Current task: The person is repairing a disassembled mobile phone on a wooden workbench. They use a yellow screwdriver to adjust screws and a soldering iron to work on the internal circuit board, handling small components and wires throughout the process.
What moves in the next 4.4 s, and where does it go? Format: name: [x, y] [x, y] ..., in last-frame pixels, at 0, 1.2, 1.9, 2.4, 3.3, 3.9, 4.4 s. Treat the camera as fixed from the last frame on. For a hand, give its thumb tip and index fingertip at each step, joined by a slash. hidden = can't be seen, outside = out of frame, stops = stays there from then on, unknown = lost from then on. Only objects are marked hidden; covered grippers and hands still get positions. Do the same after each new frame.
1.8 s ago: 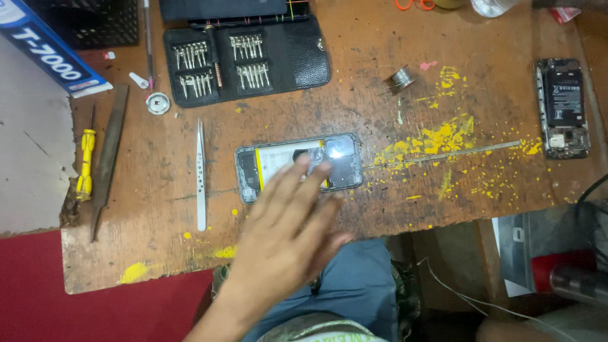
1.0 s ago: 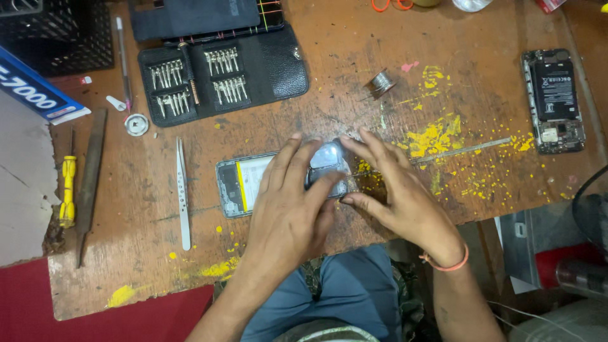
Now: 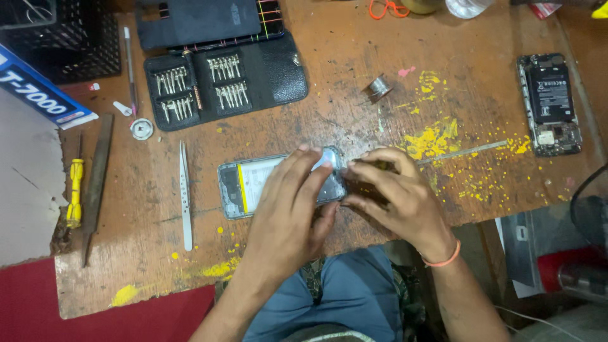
yellow screwdriver: [76, 185] [76, 185] outside [233, 133] [290, 157] stops
opened phone with white and yellow battery: [282, 182] [282, 189] [282, 189] [282, 189] [298, 189] stops
small spool of solder wire: [378, 89] [400, 91] [408, 84] [415, 79] [429, 70] stops
left hand: [330, 205]/[325, 164] [37, 229]/[22, 195] [34, 170]/outside [255, 119]/[237, 113] [294, 170]/[308, 141] [289, 169]/[305, 140] [295, 170]/[306, 141]
right hand: [346, 200]/[350, 164] [386, 99]/[391, 79] [389, 74]/[391, 64] [364, 48]/[361, 39] [336, 156]/[333, 146] [336, 154]/[330, 143] [335, 153]/[328, 143]

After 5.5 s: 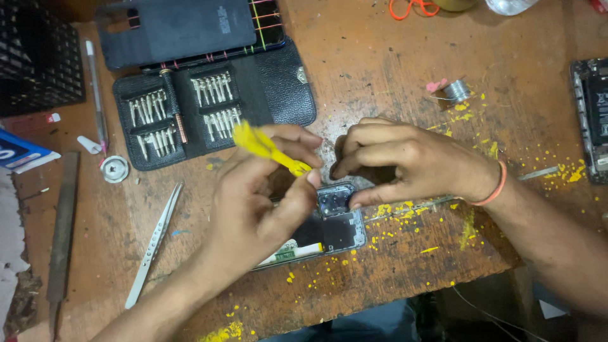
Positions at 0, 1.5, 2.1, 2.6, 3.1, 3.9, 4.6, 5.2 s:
yellow screwdriver: [280, 159] [340, 168] [332, 158] [348, 183] [343, 184] [340, 188] [354, 193] [285, 137]
left hand: [309, 176]/[313, 157] [353, 175]/[351, 124] [349, 172]/[344, 117] [365, 197]/[367, 152] [353, 195]/[361, 156] [356, 198]/[358, 155] [366, 205]/[375, 167] [308, 141]/[284, 129]
right hand: [356, 211]/[339, 180] [360, 206]/[349, 175] [361, 208]/[348, 177] [360, 200]/[341, 168] [360, 206]/[342, 171] [361, 201]/[345, 171] [355, 201]/[351, 172] [401, 61]/[406, 50]

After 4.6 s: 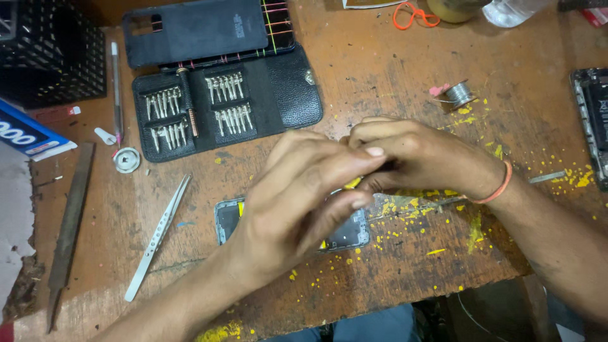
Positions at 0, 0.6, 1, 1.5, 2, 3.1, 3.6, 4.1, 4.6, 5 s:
yellow screwdriver: [352, 182] [287, 133] [316, 163] [321, 161] [317, 164] stops
left hand: [365, 195]/[372, 155] [309, 136]/[286, 125] [331, 172]/[328, 150] [313, 198]/[334, 156] [330, 173]/[332, 156] [324, 174]/[326, 160] [321, 179]/[326, 160] stops
right hand: [357, 199]/[352, 170] [400, 64]/[405, 53] [411, 55]/[406, 49] [379, 95]/[376, 83] [373, 90]/[380, 75] [344, 249]/[346, 235] [337, 250]/[342, 236] [338, 254]/[340, 236] [340, 259]/[339, 237] [347, 261]/[333, 238]

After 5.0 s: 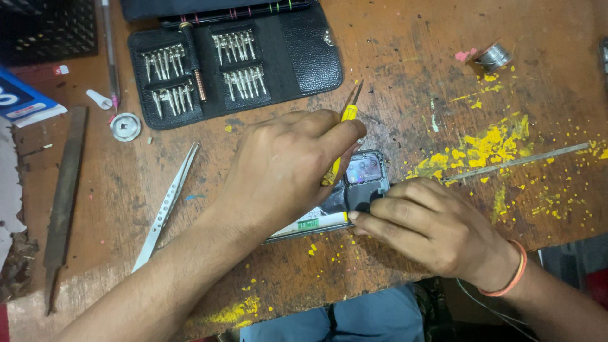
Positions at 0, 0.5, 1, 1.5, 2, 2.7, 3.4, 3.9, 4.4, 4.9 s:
left hand: [349, 152]/[355, 131] [351, 150]/[356, 131] [346, 152]/[356, 129] [340, 153]/[356, 130] [336, 159]/[353, 134] [339, 158]/[349, 139] [335, 159]/[352, 134] [339, 158]/[355, 134] [348, 139]/[357, 121] [379, 164]/[386, 138]
right hand: [370, 238]/[359, 215] [363, 233]/[367, 216] [369, 225]/[378, 212] [364, 226]/[374, 212] [365, 227]/[361, 200] [369, 229]/[363, 202] [374, 234]/[363, 217] [370, 235]/[364, 217] [423, 203]/[429, 186] [403, 150]/[392, 133]

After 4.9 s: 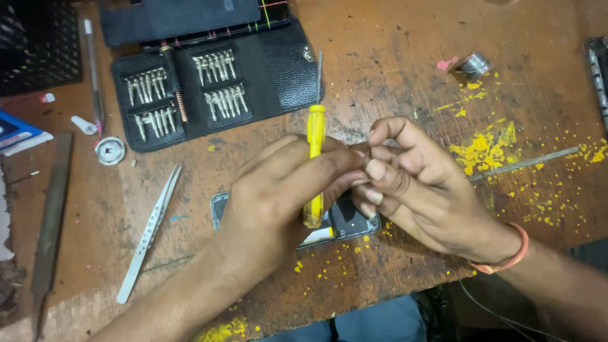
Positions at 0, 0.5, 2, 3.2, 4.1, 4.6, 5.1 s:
yellow screwdriver: [315, 147] [314, 163] [404, 167] hidden hidden [374, 196] [267, 214]
left hand: [352, 182]/[354, 157] [358, 196]/[357, 171] [354, 201]/[355, 183] [313, 248]/[328, 235] [311, 269]/[330, 235] [343, 238]/[394, 235] [293, 233]/[261, 149]
right hand: [376, 166]/[366, 149] [370, 170]/[370, 153] [372, 181]/[363, 178] [337, 189]/[343, 159] [336, 186]/[345, 163] [406, 147]/[339, 159] [381, 245]/[321, 183]

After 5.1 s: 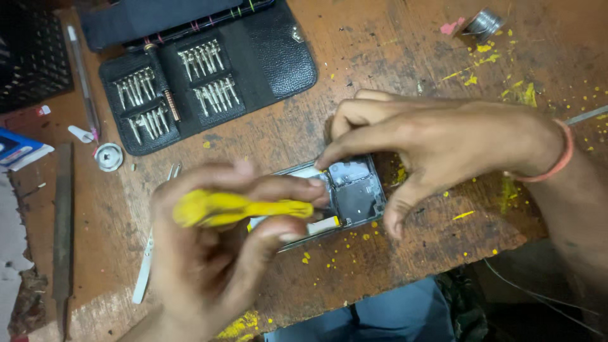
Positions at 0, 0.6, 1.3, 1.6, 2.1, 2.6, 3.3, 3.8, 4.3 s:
yellow screwdriver: [261, 208] [311, 201] [331, 188] [339, 183] [353, 174] hidden hidden hidden hidden
left hand: [292, 227]/[248, 137] [330, 218]/[302, 153] [376, 253]/[405, 201] [366, 208]/[421, 163] [345, 209]/[399, 166] [378, 228]/[392, 180] [393, 253]/[405, 208] [371, 222]/[369, 193] [371, 213]/[367, 176]
right hand: [394, 233]/[326, 170] [398, 233]/[321, 165] [394, 208]/[324, 163] [392, 209]/[346, 163] [399, 222]/[337, 166] [399, 224]/[335, 162] outside [390, 18]/[384, 11] [381, 41]/[381, 37]

